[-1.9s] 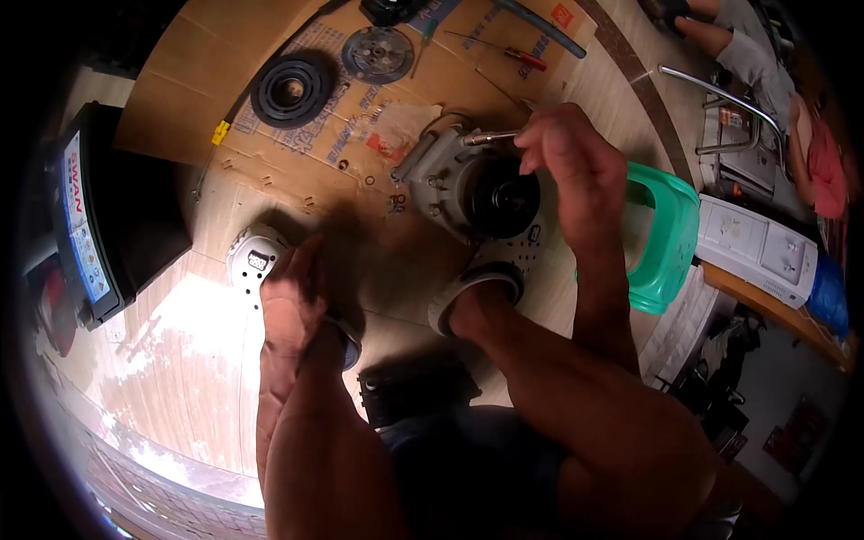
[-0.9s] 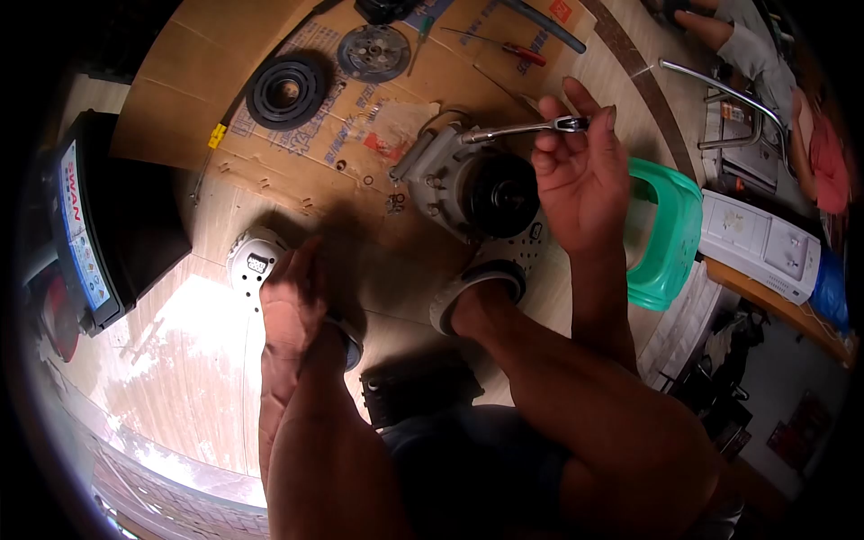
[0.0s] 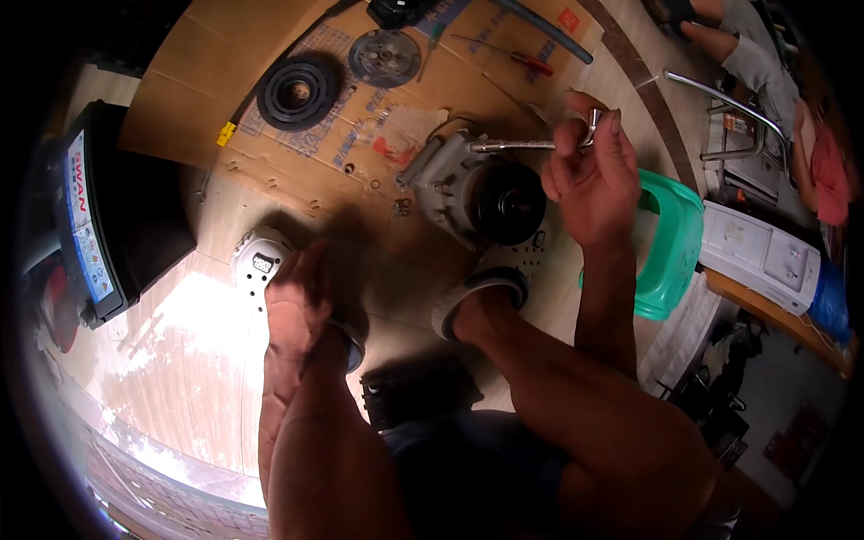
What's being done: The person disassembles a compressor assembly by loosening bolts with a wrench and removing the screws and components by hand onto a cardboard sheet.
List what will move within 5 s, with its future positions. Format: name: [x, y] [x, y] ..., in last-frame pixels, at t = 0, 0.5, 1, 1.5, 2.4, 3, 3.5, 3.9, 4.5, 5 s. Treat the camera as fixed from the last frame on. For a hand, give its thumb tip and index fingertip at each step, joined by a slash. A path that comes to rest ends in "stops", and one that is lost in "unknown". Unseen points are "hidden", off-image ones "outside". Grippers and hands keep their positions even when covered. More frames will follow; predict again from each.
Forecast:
L-shaped chrome socket wrench: [536, 144] [535, 137] [527, 144] [534, 149] [546, 149] [565, 142] [551, 148] [542, 144] [541, 148] [552, 150]
right hand: [614, 121]/[568, 102] [615, 124]/[569, 102] [585, 139]/[543, 128] [615, 121]/[562, 97] [599, 129]/[567, 113] [593, 133]/[593, 107] [574, 140]/[580, 107] [567, 156]/[555, 115] [560, 161]/[544, 156] [620, 140]/[578, 109]

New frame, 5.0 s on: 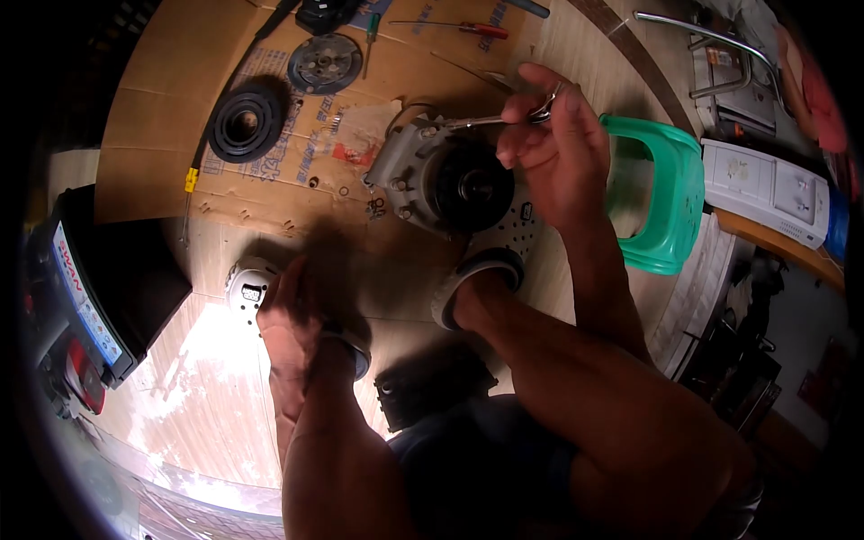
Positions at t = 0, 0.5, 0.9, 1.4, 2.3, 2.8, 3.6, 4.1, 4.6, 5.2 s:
L-shaped chrome socket wrench: [499, 120] [486, 115] [496, 118] [499, 103] [499, 107] [496, 108] [502, 100] [505, 112] [507, 114] [512, 114]
right hand: [573, 92]/[521, 68] [539, 101]/[500, 81] [563, 79]/[512, 77] [566, 95]/[530, 63] [577, 78]/[535, 63] [559, 93]/[520, 78] [584, 72]/[536, 60] [563, 84]/[527, 80] [579, 78]/[529, 69] [585, 80]/[535, 67]

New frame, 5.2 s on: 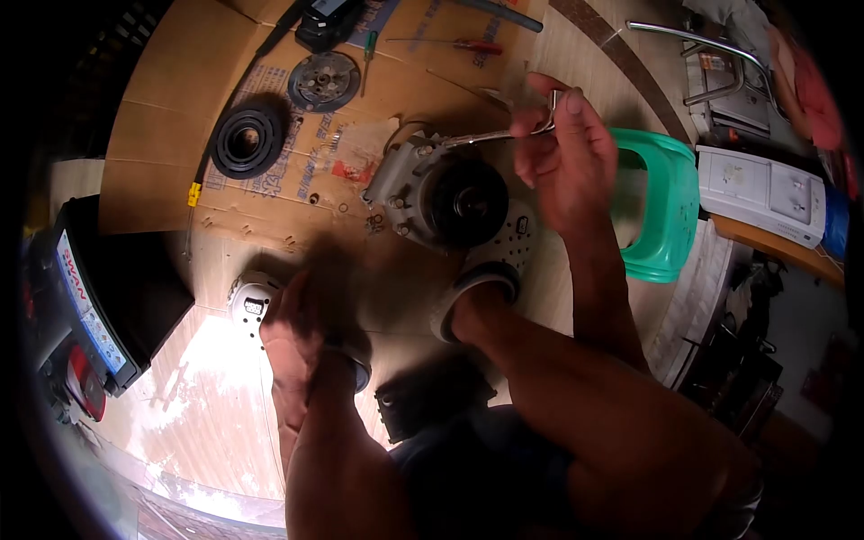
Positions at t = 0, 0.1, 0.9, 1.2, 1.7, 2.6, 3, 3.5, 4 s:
L-shaped chrome socket wrench: [504, 134] [501, 137] [504, 135] [487, 138] [506, 131] [491, 135] [509, 132] [498, 131] [500, 137]
right hand: [573, 98]/[526, 86] [562, 100]/[520, 94] [574, 89]/[523, 93] [524, 139]/[504, 125] [570, 94]/[527, 87] [548, 116]/[511, 115] [581, 95]/[537, 82] [555, 118]/[515, 103] [560, 111]/[516, 114]

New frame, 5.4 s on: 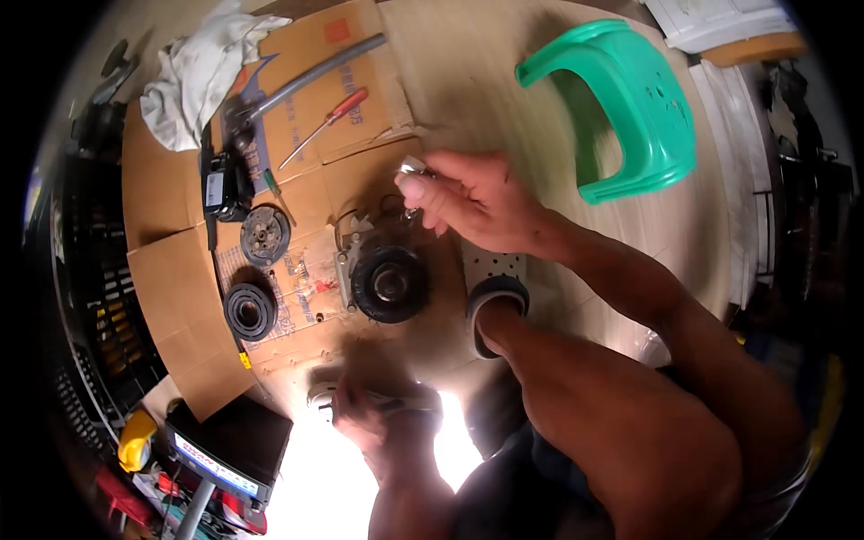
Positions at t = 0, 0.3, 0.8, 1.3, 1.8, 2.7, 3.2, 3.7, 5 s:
L-shaped chrome socket wrench: [410, 173] [408, 177] [423, 172] [432, 188] [412, 216] [409, 239] [393, 250] [417, 259] [413, 253]
left hand: [355, 382]/[346, 373] [353, 381]/[345, 374] [353, 385]/[344, 375] [354, 385]/[345, 376] [354, 385]/[344, 375] [347, 385]/[341, 374] [308, 420]/[298, 407] [353, 450]/[346, 441] [296, 447]/[274, 418]
right hand: [407, 190]/[421, 194] [404, 198]/[438, 207] [413, 196]/[450, 208] [424, 216]/[456, 214] [404, 246]/[399, 194] [428, 215]/[389, 208] [401, 264]/[371, 232] [419, 253]/[396, 256] [403, 250]/[392, 230]

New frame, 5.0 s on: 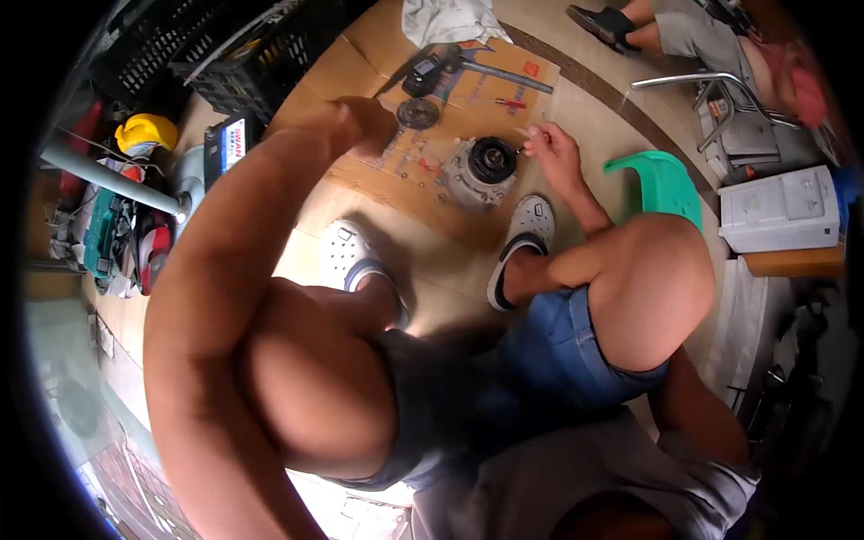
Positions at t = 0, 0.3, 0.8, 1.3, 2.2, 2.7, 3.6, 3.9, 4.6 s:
L-shaped chrome socket wrench: [528, 142] [535, 142] [537, 134] [538, 127] [546, 126] [552, 130] [544, 124] stops
left hand: [376, 158]/[379, 141] [398, 134]/[399, 122] [404, 155]/[408, 140] [390, 170]/[388, 154] [397, 167]/[397, 153] [399, 160]/[399, 148] stops
right hand: [530, 131]/[526, 128] [553, 122]/[537, 120] [540, 122]/[531, 116] [534, 124]/[527, 125] [546, 119]/[534, 127] [564, 116]/[545, 118] [549, 117]/[533, 123] [546, 123]/[534, 123] [543, 125]/[531, 124]

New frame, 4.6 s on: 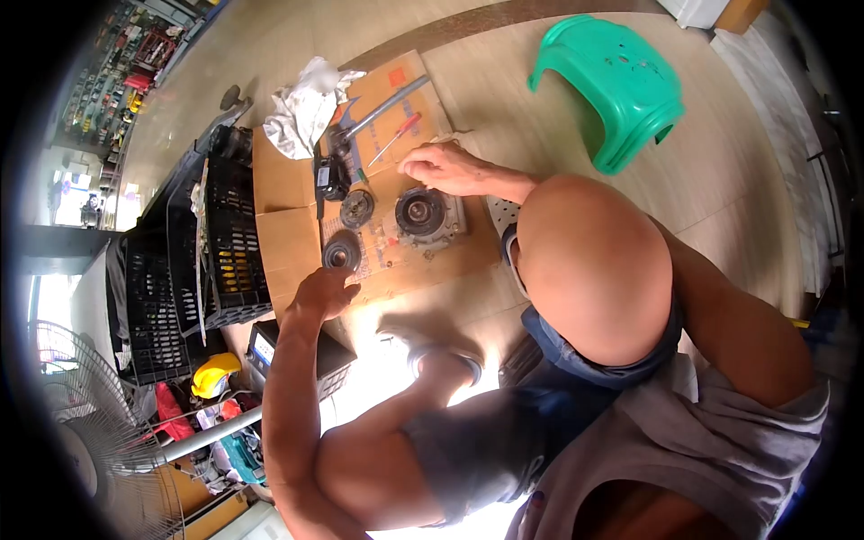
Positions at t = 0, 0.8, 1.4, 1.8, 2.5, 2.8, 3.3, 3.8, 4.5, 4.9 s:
L-shaped chrome socket wrench: [410, 167] [409, 167] [409, 169] [419, 160] [422, 163] [408, 167] [422, 159] [418, 170] [429, 169] [426, 175]
right hand: [407, 167]/[404, 170] [399, 169]/[404, 171] [401, 168]/[408, 175] [415, 139]/[406, 151] [407, 149]/[405, 159] [399, 170]/[407, 170] [408, 149]/[408, 160] [417, 172]/[399, 168] [430, 169]/[419, 163] [430, 174]/[420, 168]

